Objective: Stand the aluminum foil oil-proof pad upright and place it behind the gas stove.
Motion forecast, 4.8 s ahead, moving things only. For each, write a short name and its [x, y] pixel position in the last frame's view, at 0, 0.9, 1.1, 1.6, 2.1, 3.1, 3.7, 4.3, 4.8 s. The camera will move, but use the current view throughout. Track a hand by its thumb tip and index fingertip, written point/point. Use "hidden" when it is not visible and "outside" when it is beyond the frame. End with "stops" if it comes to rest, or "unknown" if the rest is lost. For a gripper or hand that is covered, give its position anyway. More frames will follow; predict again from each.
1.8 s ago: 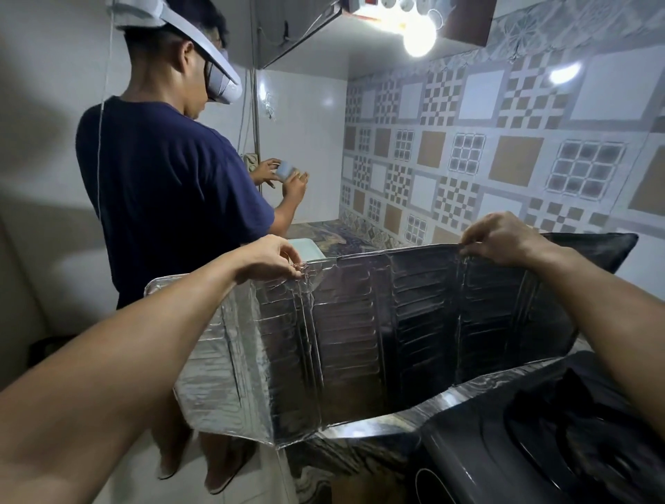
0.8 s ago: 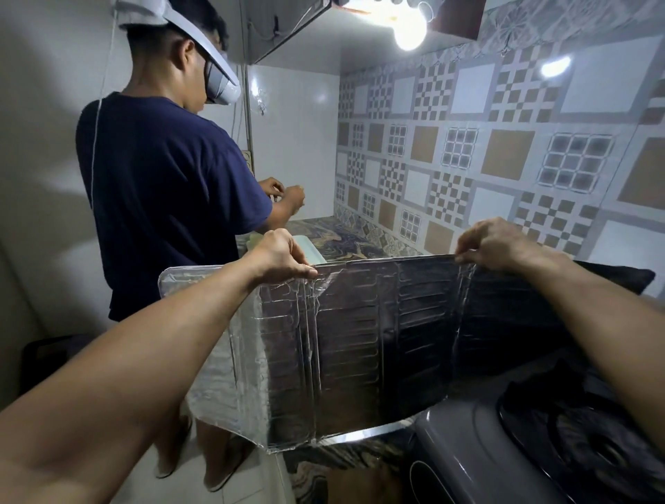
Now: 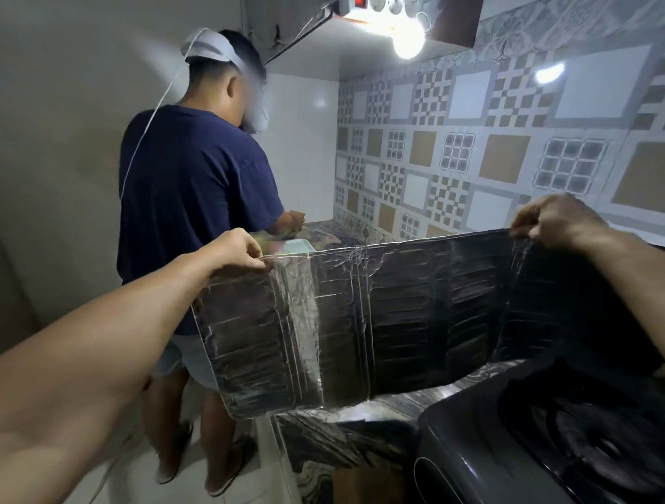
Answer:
folding aluminum foil splash guard: [442, 312] [646, 285] outside outside [658, 337] outside [656, 339] [663, 319] [646, 336]
left hand: [265, 267]/[256, 272] [471, 253]/[475, 252] [510, 266]/[525, 261] [540, 282]/[545, 285] [532, 304]/[539, 301] [498, 325]/[513, 331] [484, 320]/[504, 322] [482, 324]/[500, 331] [501, 327]/[488, 321]
right hand: [525, 238]/[511, 234] outside outside outside outside outside [632, 304]/[632, 258] [560, 297]/[554, 272] [630, 289]/[619, 252]

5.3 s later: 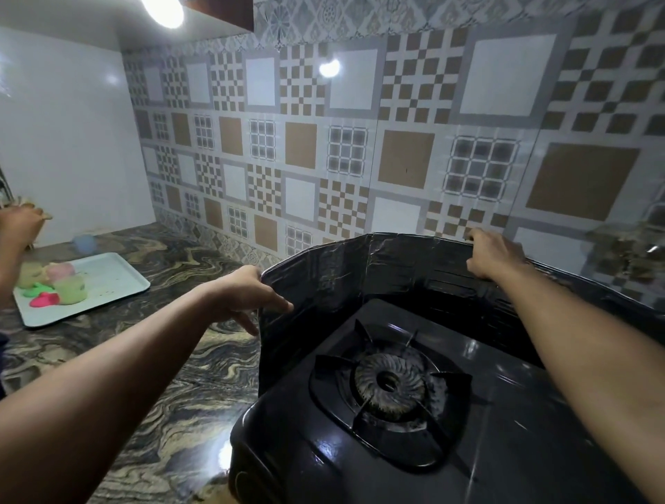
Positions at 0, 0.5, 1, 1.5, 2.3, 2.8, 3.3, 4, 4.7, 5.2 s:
folding aluminum foil splash guard: [421, 279] [423, 281] [416, 286] [402, 279] stops
brown cloth: [216, 496] [216, 496] [216, 496] [216, 496] outside outside outside outside outside outside
left hand: [289, 312]/[284, 302] [278, 313]/[268, 306] [267, 333]/[252, 321] [215, 433]/[209, 419] outside outside [143, 501]/[140, 503] outside/[194, 422] [207, 452]/[202, 438] [377, 429]/[401, 452]
right hand: [474, 263]/[470, 237] [472, 268]/[471, 238] [429, 301]/[436, 269] [335, 415]/[343, 395] outside outside outside [112, 467]/[120, 467] outside outside

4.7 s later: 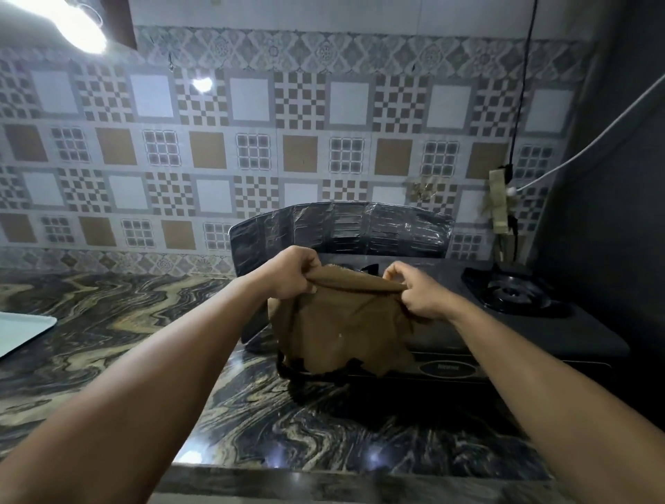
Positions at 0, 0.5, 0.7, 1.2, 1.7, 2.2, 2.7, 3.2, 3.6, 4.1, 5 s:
folding aluminum foil splash guard: [332, 231] [332, 231] [332, 231] [332, 231] [332, 231] [332, 231] [332, 231] [332, 231] [332, 231] [332, 231] [330, 212]
brown cloth: [343, 322] [420, 290] [446, 271] [456, 240] [433, 233] [414, 214] [415, 225] stops
left hand: [312, 291]/[315, 278] [373, 257]/[385, 256] [424, 238]/[416, 239] [432, 216]/[440, 217] [417, 214]/[424, 214] [408, 205]/[408, 195] [415, 231]/[412, 229] [391, 238]/[386, 236] [320, 257]/[309, 257] [235, 277]/[217, 276] [276, 281]/[281, 271]
right hand: [397, 298]/[385, 288] [479, 252]/[460, 255] [492, 241]/[476, 240] [492, 216]/[487, 214] [464, 215]/[445, 208] [440, 206]/[427, 190] [434, 222]/[428, 216] [426, 231]/[422, 222] [383, 249]/[380, 240] [314, 239]/[311, 229] [304, 209]/[299, 206]

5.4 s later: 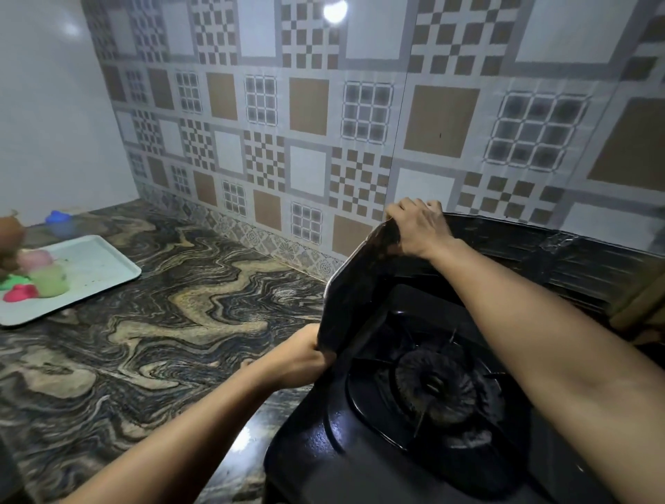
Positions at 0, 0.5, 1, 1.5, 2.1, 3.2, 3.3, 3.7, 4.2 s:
folding aluminum foil splash guard: [468, 239] [465, 241] [478, 239] [449, 263] [477, 243] [465, 247] [466, 245] [476, 241] [456, 266]
left hand: [337, 351]/[341, 357] [347, 363]/[355, 359] [361, 337]/[364, 342] [375, 320]/[376, 325] [374, 320]/[384, 326] [362, 324]/[361, 332] [360, 326]/[358, 333] [379, 326]/[377, 340] [370, 351]/[361, 336]
right hand: [381, 250]/[390, 217] [410, 242]/[393, 211] [434, 217]/[427, 199] [438, 220]/[416, 208] [404, 198]/[399, 227] [403, 234]/[387, 206] [402, 227]/[385, 211] [402, 218]/[388, 220] [443, 226]/[436, 200]

